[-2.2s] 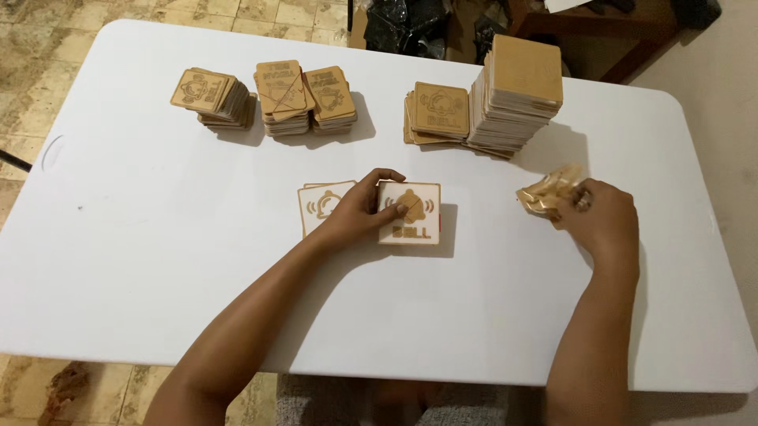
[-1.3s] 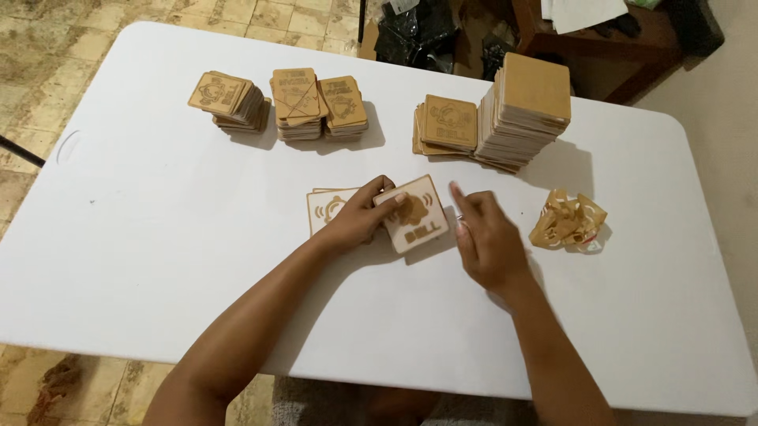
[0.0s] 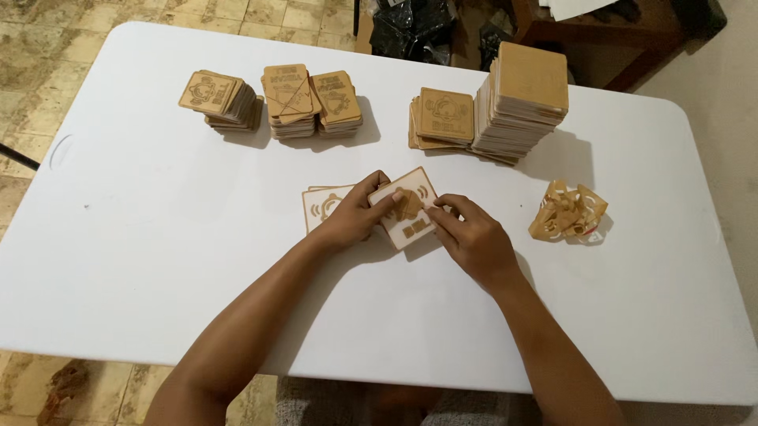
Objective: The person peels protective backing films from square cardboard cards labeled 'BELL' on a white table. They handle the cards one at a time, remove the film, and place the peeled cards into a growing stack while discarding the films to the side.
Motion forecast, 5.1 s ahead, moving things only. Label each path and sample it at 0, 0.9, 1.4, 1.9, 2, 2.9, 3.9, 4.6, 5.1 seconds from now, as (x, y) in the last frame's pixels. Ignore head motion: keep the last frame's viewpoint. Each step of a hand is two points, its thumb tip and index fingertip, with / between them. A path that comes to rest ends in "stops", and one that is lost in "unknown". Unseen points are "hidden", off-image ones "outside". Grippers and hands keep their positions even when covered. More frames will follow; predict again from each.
white BELL card: (405, 208) (406, 210) (407, 211) (407, 215) (407, 215) (411, 228) stops
right hand: (442, 223)/(430, 211) (441, 225)/(430, 214) (441, 227)/(423, 213) (436, 225)/(419, 214) (436, 222)/(418, 212) (426, 233)/(422, 227) (429, 219)/(429, 221) (439, 213)/(436, 218) (442, 212)/(438, 215)

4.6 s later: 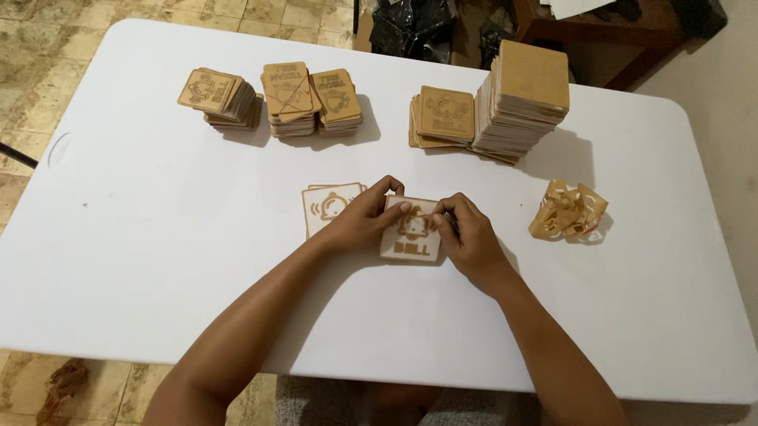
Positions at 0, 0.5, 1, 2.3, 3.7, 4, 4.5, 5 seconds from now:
white BELL card: (411, 230) (412, 229) (412, 222) (409, 215) (402, 205) (405, 210) stops
thin metal craft knife: (451, 220) (456, 220) (493, 209) (458, 233) (460, 235) (456, 234) (589, 218) (606, 232)
left hand: (405, 207)/(401, 202) (406, 206)/(402, 202) (404, 203)/(398, 196) (394, 193)/(391, 188) (388, 188)/(399, 180) (393, 194)/(399, 184) (392, 184)/(398, 180) (394, 185)/(398, 180)
right hand: (439, 212)/(437, 216) (442, 210)/(438, 213) (479, 199)/(482, 198) (424, 237)/(419, 234) (430, 236)/(420, 232) (429, 239)/(417, 234) (555, 210)/(542, 193) (580, 217)/(581, 200)

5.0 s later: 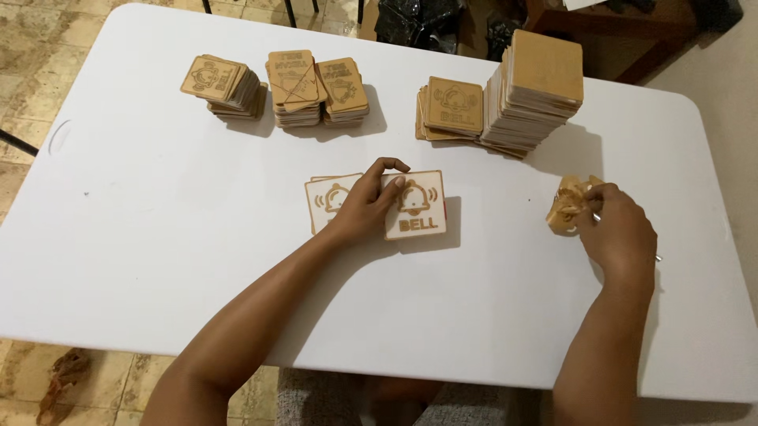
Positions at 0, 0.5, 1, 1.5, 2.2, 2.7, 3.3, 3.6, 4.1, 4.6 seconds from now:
thin metal craft knife: (616, 230) (486, 223) (460, 224) (459, 226) (458, 229) (594, 218) (623, 232) (562, 233) (454, 234) (456, 233)
right hand: (589, 214)/(591, 197) (458, 222)/(444, 211) (432, 227)/(424, 224) (432, 230)/(423, 225) (434, 234)/(418, 225) (560, 208)/(547, 194) (590, 219)/(593, 200) (550, 200)/(536, 179) (424, 243)/(413, 237) (426, 241)/(415, 238)

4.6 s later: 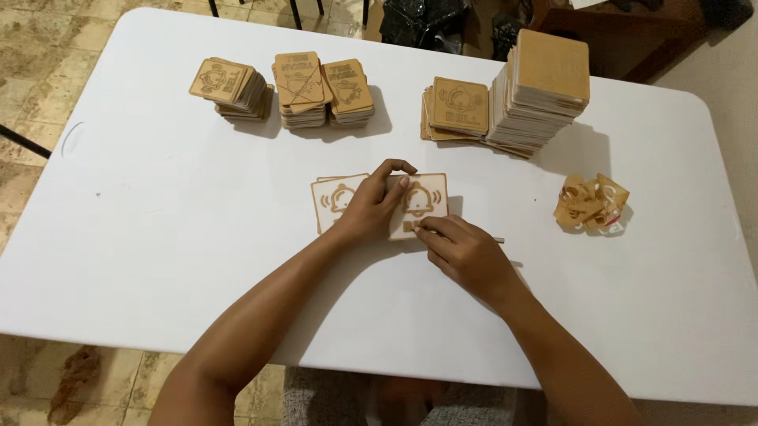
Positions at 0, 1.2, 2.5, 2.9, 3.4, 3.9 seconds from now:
thin metal craft knife: (459, 232) (455, 235) (594, 224) (572, 218) (460, 234) (455, 236)
right hand: (430, 240)/(419, 237) (431, 246)/(412, 233) (582, 215)/(567, 207) (560, 206)/(552, 191) (431, 240)/(423, 239) (422, 239)/(413, 237)

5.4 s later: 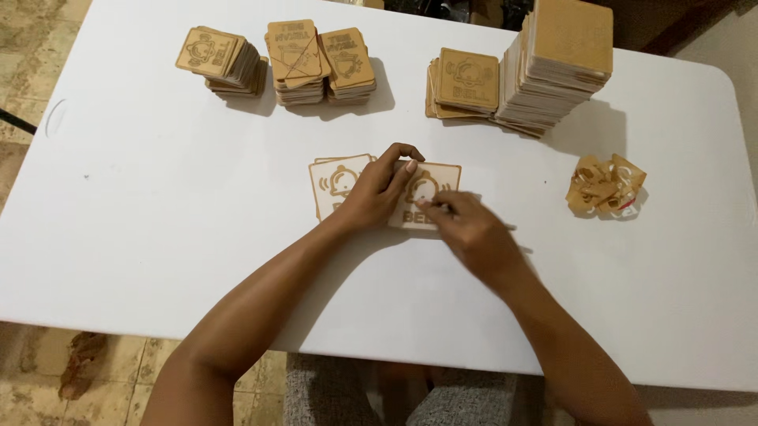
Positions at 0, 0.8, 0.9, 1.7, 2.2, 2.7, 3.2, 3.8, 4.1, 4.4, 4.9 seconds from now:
white BELL card: (424, 195) (385, 173) (372, 175) (347, 184) (338, 181) (327, 179) stops
brown film-covered BELL card: (468, 79) (468, 79) (468, 79) (468, 79) (464, 78) (461, 93) (428, 176) (424, 179) stops
thin metal craft knife: (468, 217) (590, 184) (588, 185) (587, 178) (487, 136) (489, 135) (481, 223) (482, 213) (512, 199) (527, 211) (663, 203)
left hand: (411, 164)/(422, 158) (382, 140)/(383, 137) (375, 141)/(373, 145) (375, 182)/(382, 159) (373, 214)/(365, 190) (392, 205)/(375, 190) (393, 147)/(429, 147) (423, 166)/(431, 167) (417, 160)/(427, 159) (414, 156)/(425, 156) (408, 163)/(423, 158)
right hand: (436, 216)/(426, 210) (555, 195)/(575, 174) (563, 197)/(570, 185) (561, 178)/(573, 164) (465, 125)/(459, 91) (462, 119)/(454, 112) (434, 207)/(429, 199) (440, 224)/(444, 198) (490, 203)/(467, 179) (496, 197)/(476, 184) (626, 175)/(613, 177)

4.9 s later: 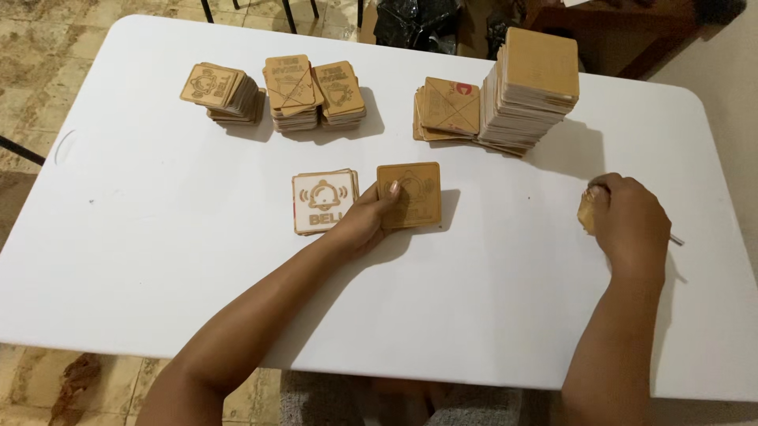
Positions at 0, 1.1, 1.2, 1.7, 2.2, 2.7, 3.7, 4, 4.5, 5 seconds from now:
thin metal craft knife: (640, 217) (478, 216) (479, 215) (478, 217) stops
left hand: (398, 184)/(412, 180) (392, 167)/(405, 172) (389, 168)/(402, 172) (390, 167)/(403, 168) (391, 166)/(403, 167) (391, 169)/(402, 167) (404, 176)/(408, 171) (408, 181)/(408, 174) (411, 191)/(409, 181) (425, 195)/(422, 186)
right hand: (603, 191)/(593, 194) (450, 217)/(439, 213) (451, 218)/(440, 215) (451, 220)/(439, 218) (451, 221)/(440, 216) (451, 225)/(435, 215) (451, 229)/(436, 221) stops

